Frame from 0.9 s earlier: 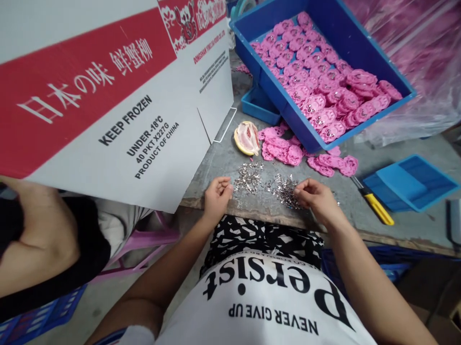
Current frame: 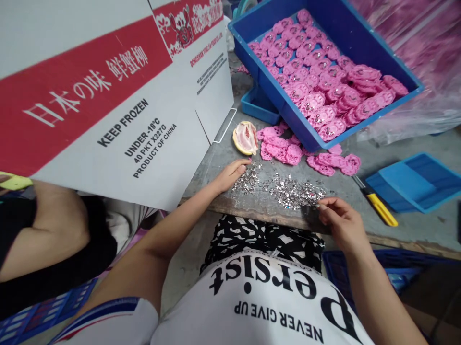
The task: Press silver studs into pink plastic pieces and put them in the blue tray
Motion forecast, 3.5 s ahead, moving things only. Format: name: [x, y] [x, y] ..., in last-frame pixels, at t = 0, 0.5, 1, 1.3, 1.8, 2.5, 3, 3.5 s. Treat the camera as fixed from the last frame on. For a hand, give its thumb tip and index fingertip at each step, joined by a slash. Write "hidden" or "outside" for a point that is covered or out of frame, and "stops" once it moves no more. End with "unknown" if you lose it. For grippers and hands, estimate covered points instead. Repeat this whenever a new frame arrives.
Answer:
left hand: [246, 167]/[252, 164] [256, 177]/[262, 168] [272, 139]/[282, 131] [270, 142]/[277, 143] [285, 146]/[295, 131] [285, 199]/[275, 198] [291, 213]/[279, 207] [291, 200]/[282, 202]
right hand: [317, 205]/[319, 204] [324, 198]/[325, 197] [332, 199]/[334, 198] [330, 198]/[330, 199] [332, 198]/[331, 198] [288, 208]/[290, 206] [284, 210]/[287, 211] [290, 203]/[291, 210]

